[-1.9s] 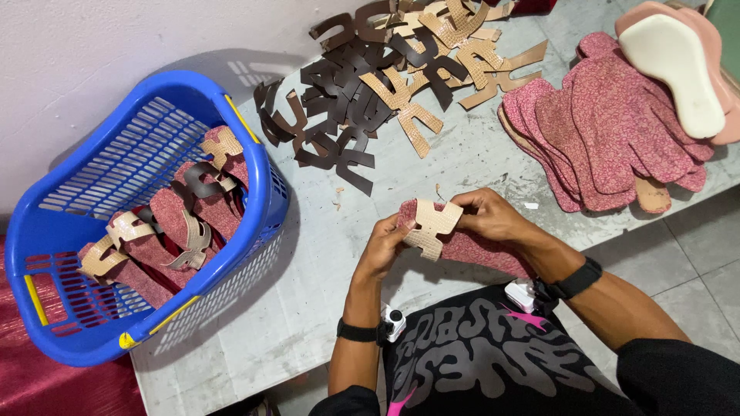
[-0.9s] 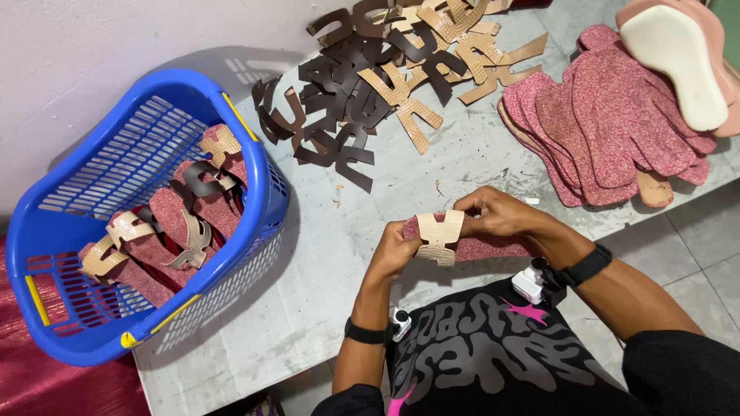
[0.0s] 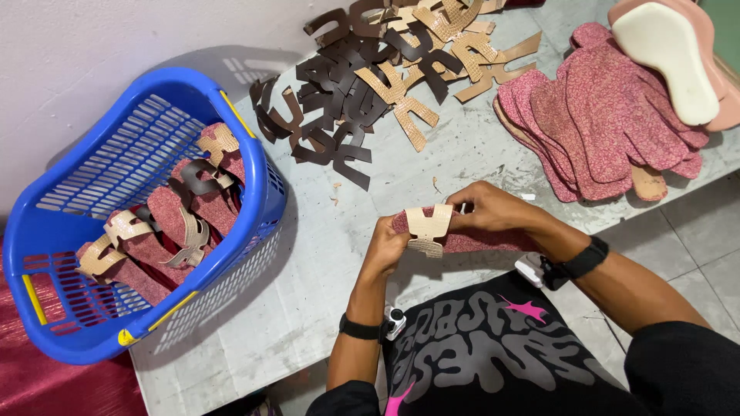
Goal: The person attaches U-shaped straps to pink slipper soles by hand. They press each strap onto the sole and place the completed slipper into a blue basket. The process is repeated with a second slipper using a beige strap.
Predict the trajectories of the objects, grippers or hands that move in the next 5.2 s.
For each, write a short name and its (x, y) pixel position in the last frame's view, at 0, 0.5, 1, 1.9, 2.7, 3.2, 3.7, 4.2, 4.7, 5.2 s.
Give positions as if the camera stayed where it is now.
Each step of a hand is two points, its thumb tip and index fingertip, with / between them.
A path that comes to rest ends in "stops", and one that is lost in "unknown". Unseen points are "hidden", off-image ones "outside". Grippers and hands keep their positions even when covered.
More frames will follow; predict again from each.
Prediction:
pink slipper sole with beige strap: (458, 235) (458, 243) (453, 244) (483, 246) (512, 232) (547, 201) (562, 184) (568, 180) (567, 180) (547, 181)
left hand: (419, 231)/(427, 219) (419, 235)/(427, 224) (415, 242)/(424, 230) (435, 230)/(443, 224) (463, 212)/(469, 207) (492, 185)/(495, 176) (504, 169)/(506, 163) (509, 171)/(511, 163) (507, 169)/(508, 160) (493, 170)/(493, 162)
right hand: (445, 227)/(443, 219) (442, 232)/(438, 228) (437, 246)/(432, 238) (471, 231)/(462, 228) (498, 210)/(492, 211) (534, 189)/(520, 190) (547, 178)/(535, 181) (557, 161)/(544, 167) (553, 155)/(547, 161) (526, 158)/(520, 163)

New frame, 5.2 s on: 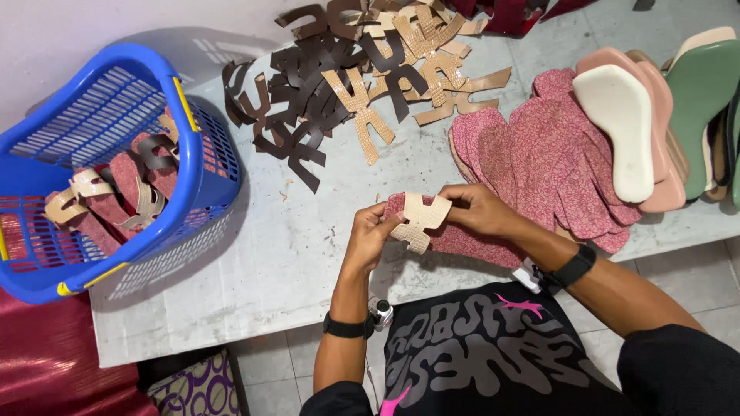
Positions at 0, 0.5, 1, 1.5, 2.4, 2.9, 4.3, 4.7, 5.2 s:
pink slipper sole with beige strap: (452, 235) (426, 238) (428, 240) (439, 243) (455, 250) (464, 254) (446, 260) (429, 264) (388, 272)
left hand: (405, 213)/(411, 204) (380, 218)/(388, 210) (381, 221)/(389, 211) (393, 222)/(400, 213) (407, 227)/(414, 217) (417, 229)/(423, 219) (398, 239)/(405, 229) (382, 241)/(389, 232) (348, 240)/(357, 234)
right hand: (437, 209)/(434, 212) (414, 217)/(409, 214) (415, 230)/(410, 223) (430, 221)/(424, 219) (436, 227)/(433, 228) (451, 243)/(442, 232) (433, 238)/(426, 237) (415, 245)/(406, 239) (375, 262)/(368, 251)

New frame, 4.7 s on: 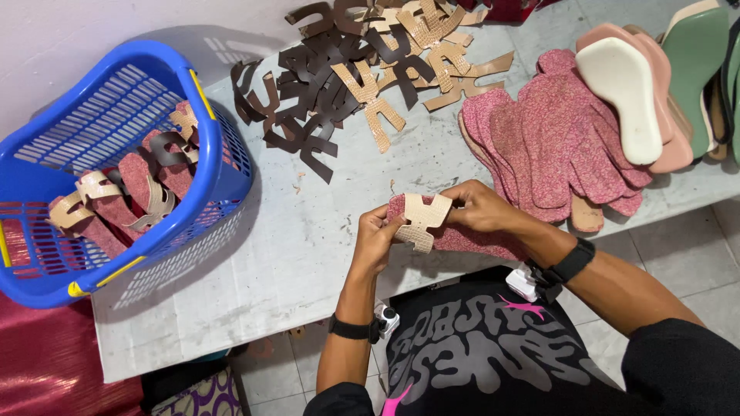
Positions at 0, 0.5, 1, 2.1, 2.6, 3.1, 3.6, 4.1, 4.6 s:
pink slipper sole with beige strap: (453, 235) (413, 246) (382, 256) (358, 254) (358, 253) (356, 248) (365, 245) (383, 240) (431, 224)
left hand: (404, 215)/(410, 207) (369, 219)/(377, 213) (340, 230)/(351, 226) (316, 232)/(327, 229) (317, 225)/(329, 226) (314, 222)/(326, 223) (321, 220)/(333, 220) (340, 215)/(352, 214) (383, 197)/(393, 195)
right hand: (439, 216)/(428, 212) (400, 235)/(391, 227) (372, 245)/(364, 238) (347, 239)/(339, 233) (350, 240)/(340, 230) (345, 229)/(343, 228) (356, 225)/(355, 223) (373, 216)/(373, 215) (421, 200)/(425, 197)

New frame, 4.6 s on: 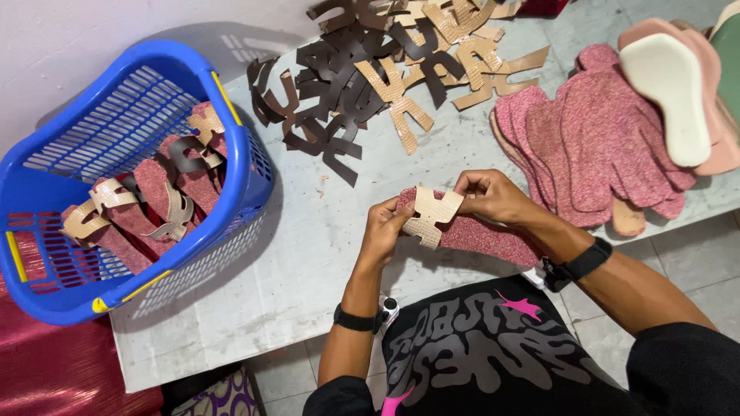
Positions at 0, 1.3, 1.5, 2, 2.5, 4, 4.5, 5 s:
pink slipper sole with beige strap: (464, 231) (539, 218) (536, 219) (539, 221) (530, 220) (547, 226) (547, 233) (529, 235)
left hand: (412, 203)/(422, 200) (486, 191)/(495, 191) (487, 190)/(494, 186) (487, 193)/(490, 185) (484, 192)/(487, 185) (493, 204)/(495, 195) (499, 208)/(501, 199) (482, 210)/(484, 202)
right hand: (453, 206)/(456, 203) (517, 195)/(511, 194) (522, 208)/(511, 202) (524, 207)/(511, 200) (524, 201)/(511, 195) (535, 203)/(535, 204) (529, 207)/(525, 214) (509, 211)/(503, 214)

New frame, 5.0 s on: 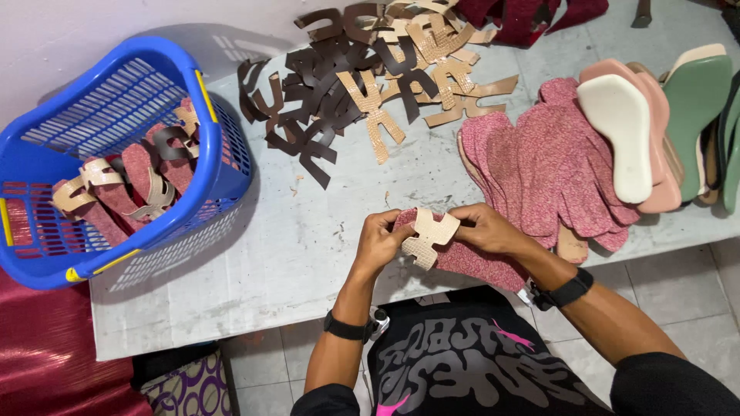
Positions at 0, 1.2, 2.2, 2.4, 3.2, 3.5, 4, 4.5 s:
pink slipper sole with beige strap: (458, 253) (178, 229) (34, 188) (90, 198) (156, 211) (149, 208) (160, 206) (154, 207)
left hand: (416, 226)/(420, 219) (145, 217)/(134, 195) (22, 169)/outside (84, 175)/(50, 155) (137, 195)/(137, 184) (122, 183)/(131, 187) (134, 162)/(139, 174) (128, 162)/(138, 176)
right hand: (443, 229)/(440, 232) (170, 195)/(165, 192) (2, 175)/outside (44, 177)/(53, 179) (126, 199)/(132, 192) (133, 195)/(138, 190) (145, 192)/(149, 188) (130, 182)/(136, 183)

